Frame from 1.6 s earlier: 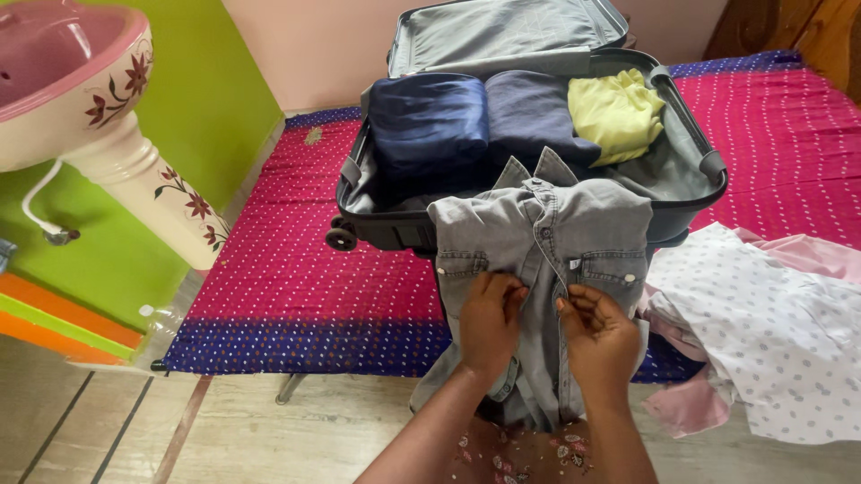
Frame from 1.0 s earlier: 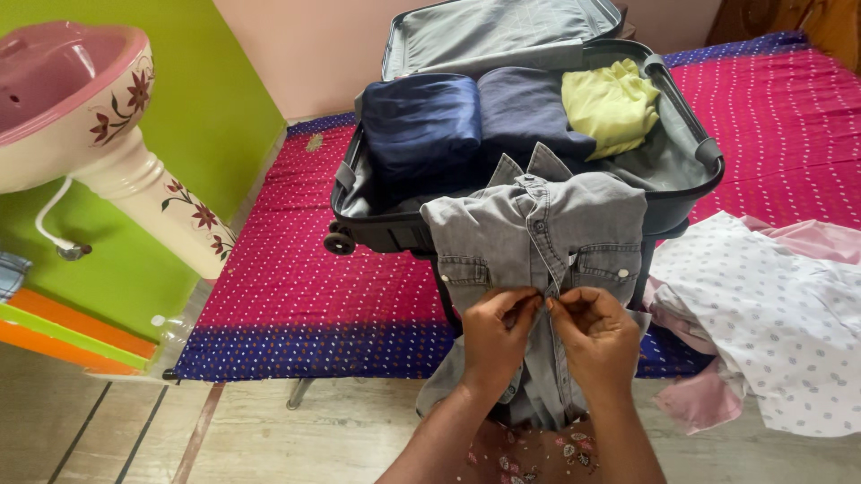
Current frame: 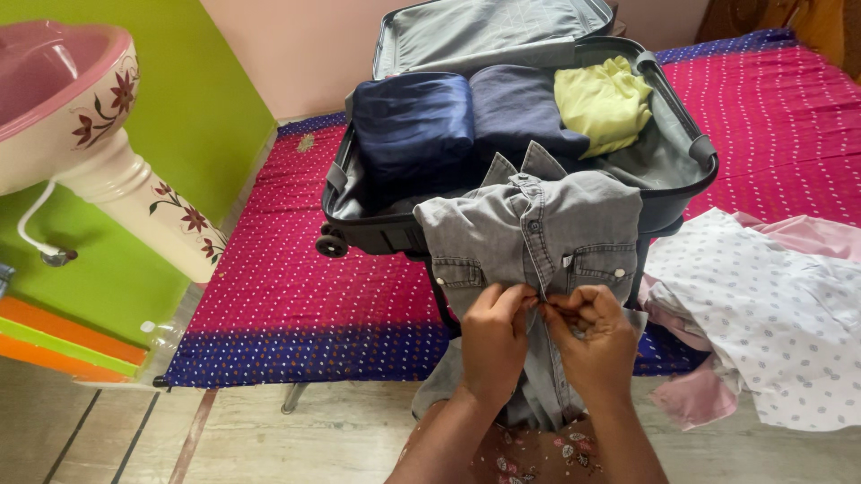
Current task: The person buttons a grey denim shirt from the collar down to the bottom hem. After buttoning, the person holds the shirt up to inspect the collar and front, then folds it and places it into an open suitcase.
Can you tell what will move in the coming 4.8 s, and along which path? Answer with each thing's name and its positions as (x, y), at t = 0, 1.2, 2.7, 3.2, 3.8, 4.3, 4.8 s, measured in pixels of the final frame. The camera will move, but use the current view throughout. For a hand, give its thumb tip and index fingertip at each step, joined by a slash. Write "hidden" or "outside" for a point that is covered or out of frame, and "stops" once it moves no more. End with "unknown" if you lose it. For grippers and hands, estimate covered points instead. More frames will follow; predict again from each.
left hand: (524, 302)/(529, 289) (533, 288)/(529, 281) (527, 283)/(524, 276) (538, 289)/(534, 282) (527, 280)/(526, 275) (522, 284)/(492, 276) (535, 288)/(512, 278)
right hand: (549, 309)/(566, 301) (544, 299)/(573, 287) (537, 295)/(543, 281) (539, 290)/(550, 283) (536, 288)/(543, 277) (540, 290)/(544, 279) (544, 287)/(547, 283)

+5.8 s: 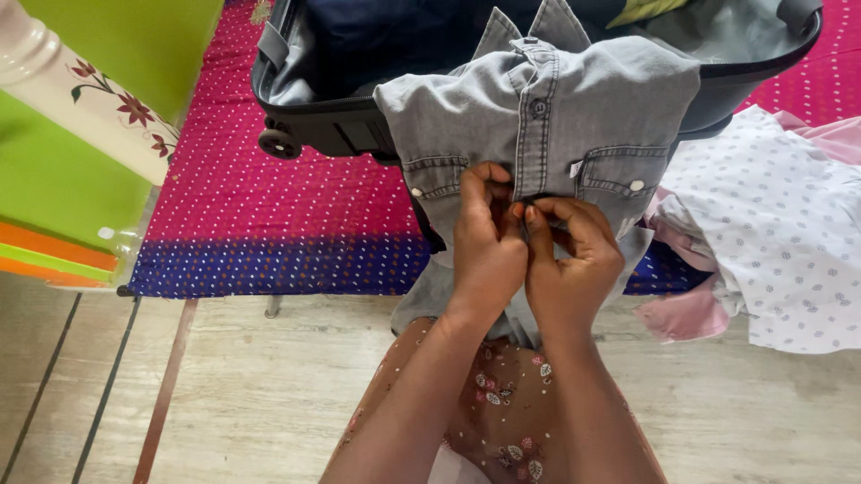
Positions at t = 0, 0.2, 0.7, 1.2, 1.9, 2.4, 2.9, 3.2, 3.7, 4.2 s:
grey denim shirt: (531, 192) (535, 195) (532, 192) (530, 206) (534, 217) (529, 186) (551, 63) (538, 93) (541, 83) (546, 83)
left hand: (515, 213)/(506, 176) (523, 212)/(517, 185) (521, 198)/(514, 183) (473, 175)/(463, 172) (463, 174)/(455, 168) (433, 67)/(435, 61) outside outside (494, 171)/(499, 111) (491, 141)/(494, 123)
right hand: (533, 209)/(540, 202) (543, 209)/(546, 199) (531, 211)/(543, 201) (580, 204)/(590, 198) (602, 196)/(636, 168) (671, 80)/(675, 77) outside outside (510, 158)/(547, 121) (538, 146)/(548, 128)

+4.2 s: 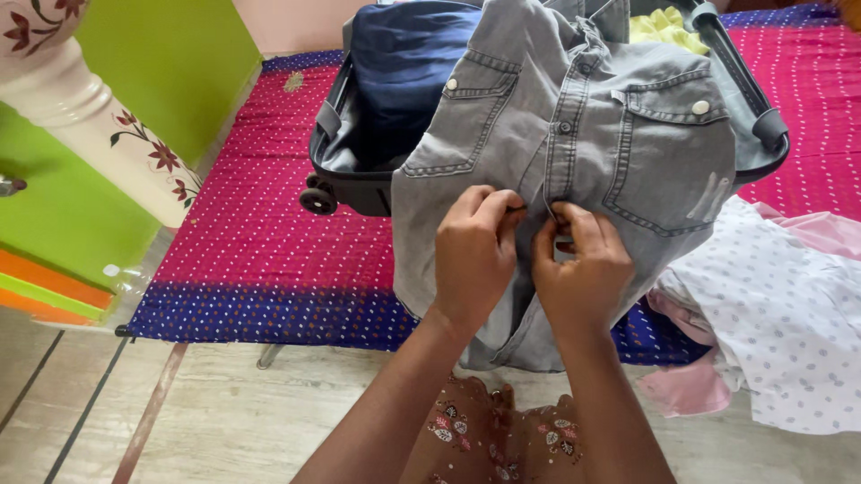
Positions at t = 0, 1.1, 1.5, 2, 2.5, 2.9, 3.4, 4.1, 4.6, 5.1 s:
grey denim shirt: (558, 169) (581, 187) (579, 188) (576, 182) (574, 182) (577, 183) (572, 182) (578, 186) stops
left hand: (513, 213)/(517, 199) (554, 236)/(552, 229) (553, 241)/(554, 232) (554, 238)/(554, 230) (547, 230)/(552, 218) (562, 235)/(557, 218) (544, 230)/(544, 219) (559, 234)/(558, 217) (553, 228)/(552, 215) (551, 232)/(553, 218)
right hand: (552, 219)/(560, 205) (578, 249)/(584, 240) (566, 250)/(574, 245) (564, 243)/(571, 234) (569, 245)/(568, 232) (564, 245)/(568, 230) (554, 246)/(562, 231) (565, 244)/(580, 232) (573, 243)/(580, 233) (572, 243)/(577, 235)

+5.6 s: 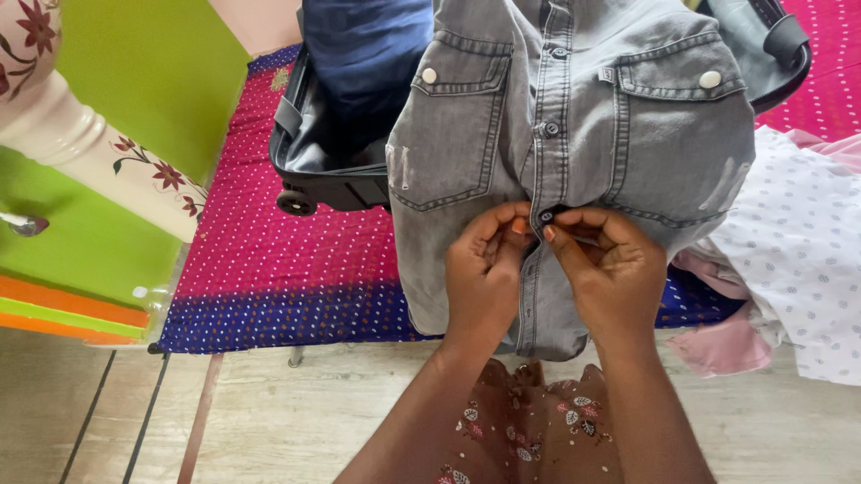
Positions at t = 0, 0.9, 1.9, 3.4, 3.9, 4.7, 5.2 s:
left hand: (521, 227)/(532, 209) (488, 284)/(499, 252) (504, 270)/(508, 251) (503, 289)/(513, 269) (510, 283)/(514, 267) (519, 280)/(517, 270) (518, 281)/(518, 269)
right hand: (551, 232)/(558, 219) (511, 268)/(542, 261) (532, 261)/(541, 251) (536, 281)/(541, 255) (536, 284)/(539, 256) (537, 282)/(542, 258) (537, 285)/(543, 265)

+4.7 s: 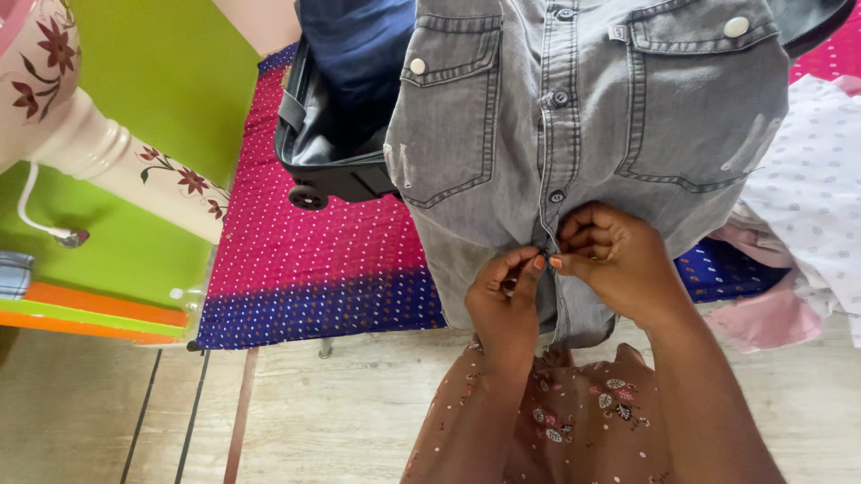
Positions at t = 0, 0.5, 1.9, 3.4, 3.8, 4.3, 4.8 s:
right hand: (557, 263)/(562, 238) (557, 266)/(562, 244) (560, 265)/(565, 252) (560, 255)/(579, 247) (562, 255)/(588, 256) (560, 257)/(579, 249) (557, 257)/(576, 241)

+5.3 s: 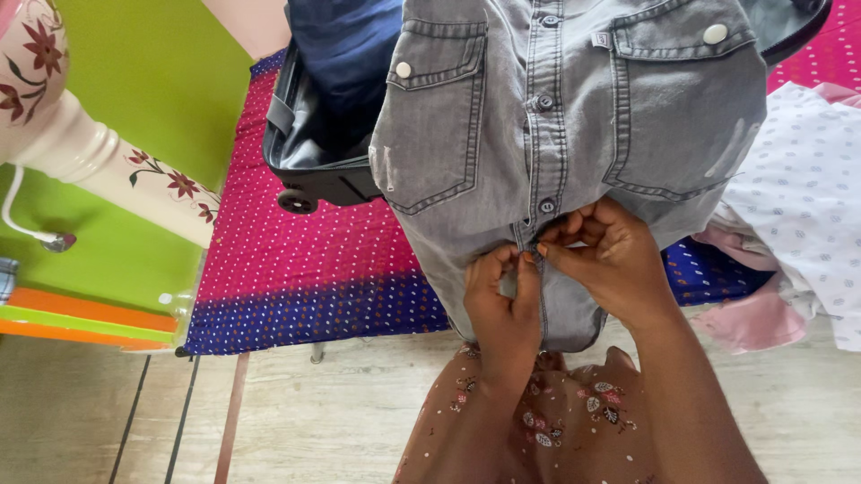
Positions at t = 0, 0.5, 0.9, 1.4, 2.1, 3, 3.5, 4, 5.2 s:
left hand: (527, 259)/(520, 252) (522, 256)/(519, 250) (526, 256)/(518, 241) (531, 261)/(520, 240) (533, 269)/(523, 250) (505, 291)/(500, 273) (509, 280)/(506, 265) (513, 269)/(512, 256) (525, 243)/(524, 229)
right hand: (547, 251)/(568, 236) (548, 246)/(569, 235) (545, 249)/(568, 236) (538, 250)/(564, 240) (552, 266)/(553, 252) (510, 288)/(538, 275) (519, 271)/(533, 266) (520, 269)/(532, 265) (538, 251)/(544, 232)

